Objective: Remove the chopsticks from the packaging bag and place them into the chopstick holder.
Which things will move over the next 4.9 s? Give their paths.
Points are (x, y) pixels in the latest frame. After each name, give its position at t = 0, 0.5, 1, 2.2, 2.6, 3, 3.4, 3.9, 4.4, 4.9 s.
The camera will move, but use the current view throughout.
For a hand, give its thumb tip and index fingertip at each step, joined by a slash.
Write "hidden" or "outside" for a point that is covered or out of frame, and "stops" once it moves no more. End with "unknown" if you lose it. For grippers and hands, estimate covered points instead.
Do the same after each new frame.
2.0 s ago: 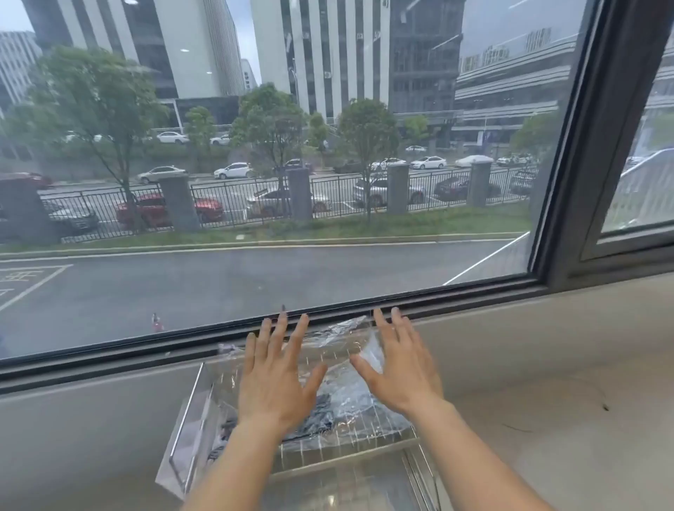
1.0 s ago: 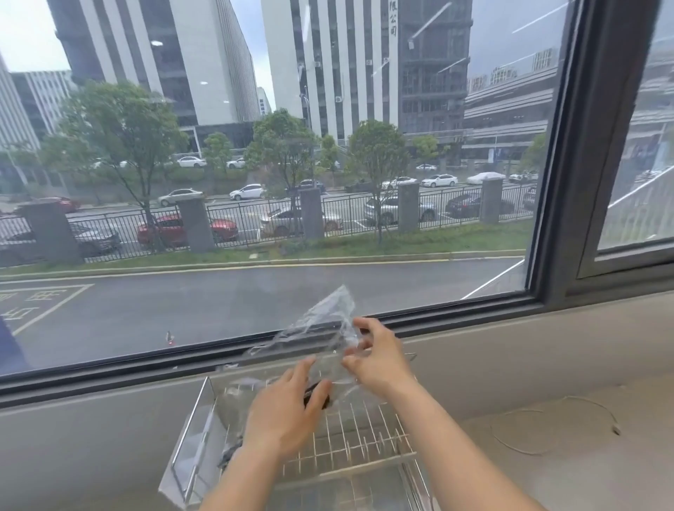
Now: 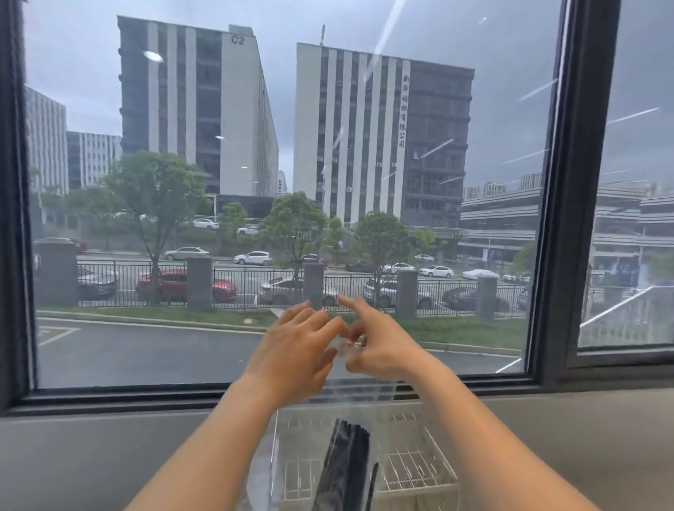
clear plastic bag: (335, 421) (330, 410) (358, 411) (335, 430) (367, 430) (361, 419) (340, 402) (334, 389) (356, 396) (359, 413)
bundle of black chopsticks: (343, 469) (357, 456) (385, 458) (350, 474) (410, 474) (415, 467) (396, 458) (415, 432) (422, 449) (423, 464)
left hand: (334, 354)/(344, 337) (332, 337)/(328, 336) (352, 342)/(353, 326) (346, 328)/(366, 340) (344, 322)/(369, 334) (333, 300)/(356, 308) (316, 284)/(323, 290) (277, 296)/(274, 311) (288, 338)/(273, 334) (281, 360)/(285, 362)
right hand: (348, 360)/(337, 293) (358, 395)/(372, 369) (378, 380)/(374, 379) (367, 413)/(348, 399) (393, 398)/(390, 418) (393, 421)/(379, 458) (377, 430)/(372, 437) (419, 391)/(424, 376) (443, 376)/(444, 360) (440, 367)/(439, 355)

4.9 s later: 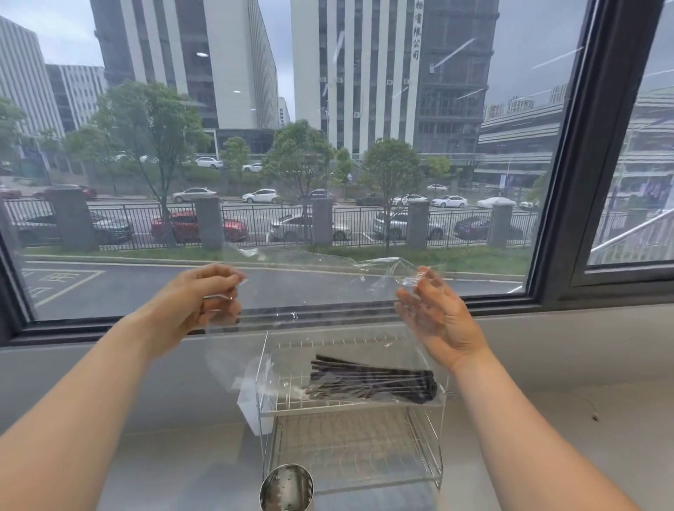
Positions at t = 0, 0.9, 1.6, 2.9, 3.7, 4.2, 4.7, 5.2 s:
clear plastic bag: (321, 332) (346, 407) (349, 417) (312, 414) (282, 414) (278, 402) (279, 388) (282, 375)
bundle of black chopsticks: (372, 381) (401, 453) (399, 455) (352, 452) (301, 479) (291, 487) stops
left hand: (240, 281)/(245, 283) (260, 376)/(244, 380) (254, 424)/(240, 424) (243, 454)/(238, 410) (246, 457)/(239, 432) (242, 442)/(234, 440) (236, 439)/(226, 446) (243, 424)/(233, 429)
right hand: (418, 283)/(420, 271) (416, 357)/(415, 339) (392, 362)/(391, 343) (327, 350)/(326, 331) (265, 356)/(266, 334) (244, 360)/(243, 331) (338, 307)/(357, 305) (312, 387)/(331, 354)

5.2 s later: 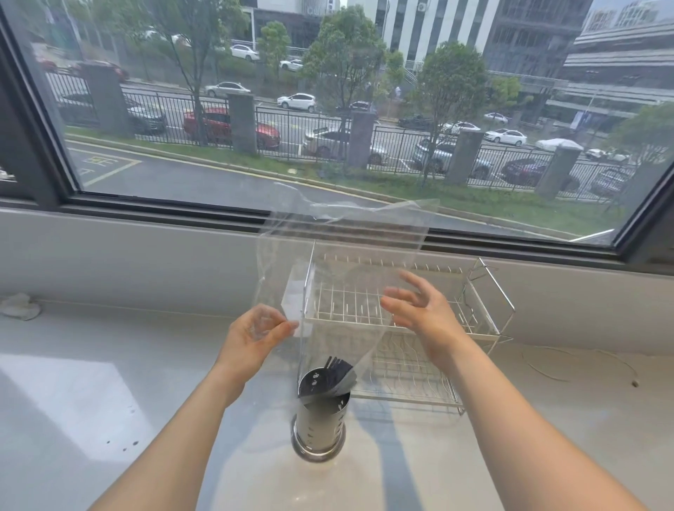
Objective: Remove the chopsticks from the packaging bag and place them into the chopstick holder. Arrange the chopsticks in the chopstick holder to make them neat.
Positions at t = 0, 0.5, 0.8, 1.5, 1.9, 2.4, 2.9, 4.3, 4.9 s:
clear plastic bag: (337, 284) (349, 271) (407, 285) (498, 429) (505, 478) (510, 459) stops
left hand: (298, 326)/(285, 328) (296, 303)/(287, 305) (306, 315)/(300, 301) (340, 361)/(336, 340) (333, 388)/(320, 358) (306, 387)/(316, 367) (292, 408)/(313, 352) (353, 392)/(339, 349) (330, 363)/(335, 360)
right hand: (377, 303)/(394, 272) (397, 282)/(407, 273) (452, 305)/(462, 299) (531, 475)/(530, 475) outside (438, 407)/(441, 395) (373, 407)/(366, 367) (351, 380)/(338, 365) (345, 367)/(341, 363)

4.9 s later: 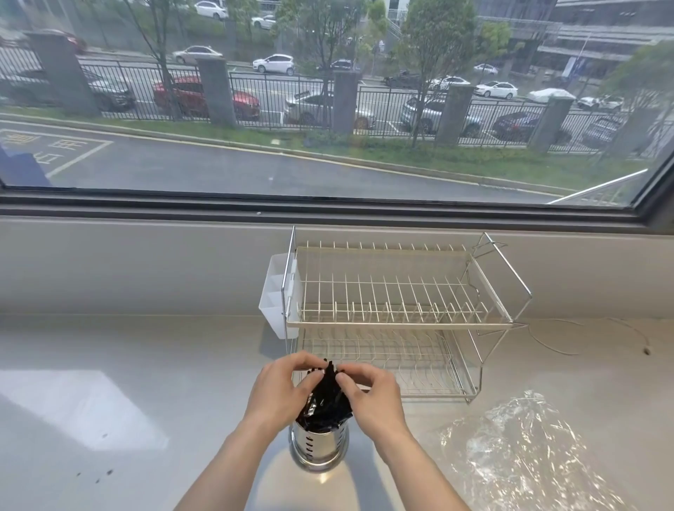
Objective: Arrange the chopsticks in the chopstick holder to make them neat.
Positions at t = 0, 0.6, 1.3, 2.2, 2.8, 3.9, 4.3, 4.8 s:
single black chopstick: hidden (399, 306) (362, 333) hidden hidden hidden hidden hidden
single black chopstick: hidden hidden hidden (312, 369) (331, 328) hidden hidden hidden
single black chopstick: hidden hidden hidden hidden hidden hidden (353, 346) (317, 350)
left hand: (320, 373)/(326, 369) (300, 356)/(304, 353) (312, 371)/(318, 355) (312, 353)/(308, 352) (282, 315)/(276, 317) (296, 377)/(296, 378) (317, 358)/(315, 351) (297, 335)/(279, 320)
right hand: (337, 376)/(333, 373) (401, 353)/(414, 341) (337, 370)/(337, 367) (331, 374)/(343, 355) (377, 339)/(378, 332) (337, 382)/(336, 380) (392, 327)/(387, 326) (368, 370)/(361, 371)

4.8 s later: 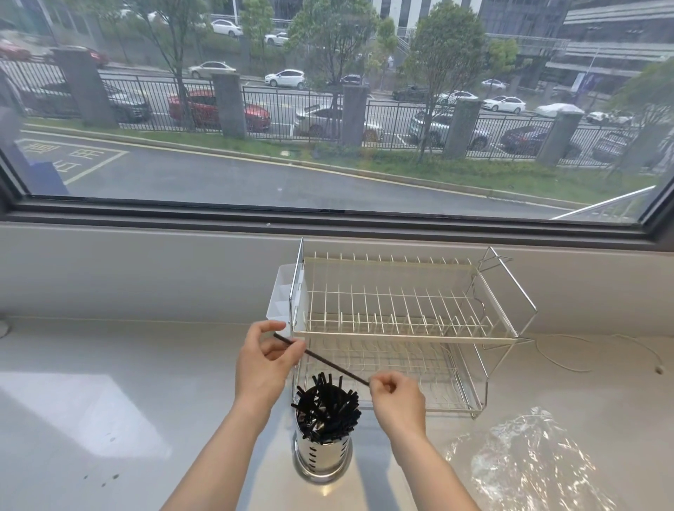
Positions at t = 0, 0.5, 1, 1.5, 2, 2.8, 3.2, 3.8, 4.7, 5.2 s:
single black chopstick: (322, 360) (294, 354) hidden hidden hidden hidden hidden hidden hidden hidden
single black chopstick: hidden hidden (341, 381) (365, 344) (328, 361) hidden hidden hidden hidden hidden
single black chopstick: hidden hidden hidden hidden hidden hidden hidden (323, 373) (314, 328) (346, 342)
single black chopstick: hidden hidden hidden hidden hidden hidden hidden (358, 381) (366, 366) (334, 384)
left hand: (304, 345)/(286, 330) (285, 323)/(279, 313) (323, 382)/(322, 381) (319, 348)/(316, 340) (301, 324)/(294, 319) (329, 381)/(320, 383) (329, 372)/(333, 366) (317, 351)/(318, 352) (250, 316)/(248, 321) (291, 363)/(285, 367)
right hand: (373, 382)/(366, 383) (356, 372)/(351, 370) (348, 363)/(344, 364) (418, 335)/(416, 327) (370, 382)/(366, 378) (356, 386)/(351, 383) (356, 390)/(348, 387) (373, 362)/(367, 363) (407, 345)/(406, 339) (378, 332)/(389, 315)

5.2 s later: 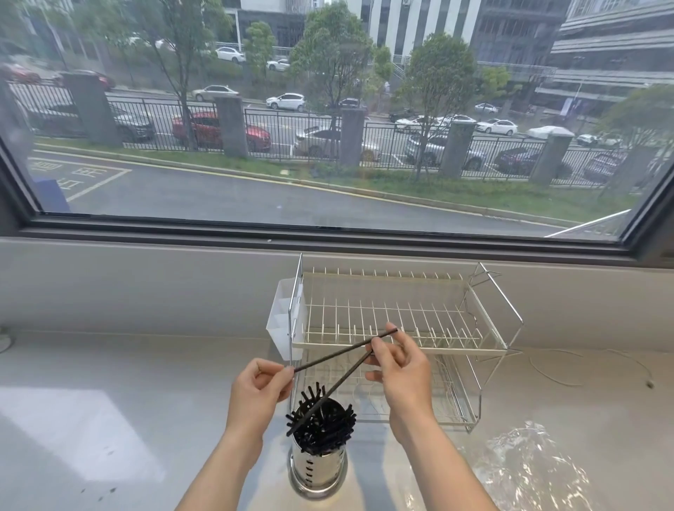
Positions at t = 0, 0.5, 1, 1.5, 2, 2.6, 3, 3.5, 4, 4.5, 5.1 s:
single black chopstick: (331, 392) (352, 373) hidden hidden hidden hidden hidden hidden hidden hidden hidden
single black chopstick: hidden hidden hidden hidden (335, 358) (346, 373) hidden hidden hidden hidden hidden
left hand: (289, 372)/(283, 376) (305, 393)/(309, 385) (303, 388)/(312, 373) (327, 384)/(335, 381) (295, 321)/(289, 320) (297, 395)/(296, 389) (304, 410)/(309, 388) (318, 444)/(304, 431) (306, 416)/(307, 412) (281, 373)/(287, 369) (277, 365)/(274, 359)
right hand: (373, 342)/(383, 326) (362, 334)/(355, 325) (338, 398)/(328, 395) (358, 398)/(351, 393) (370, 364)/(365, 370) (357, 351)/(356, 339) (334, 401)/(333, 384) (355, 416)/(354, 411) (354, 408)/(351, 400) (344, 403)/(344, 399) (386, 328)/(382, 318)

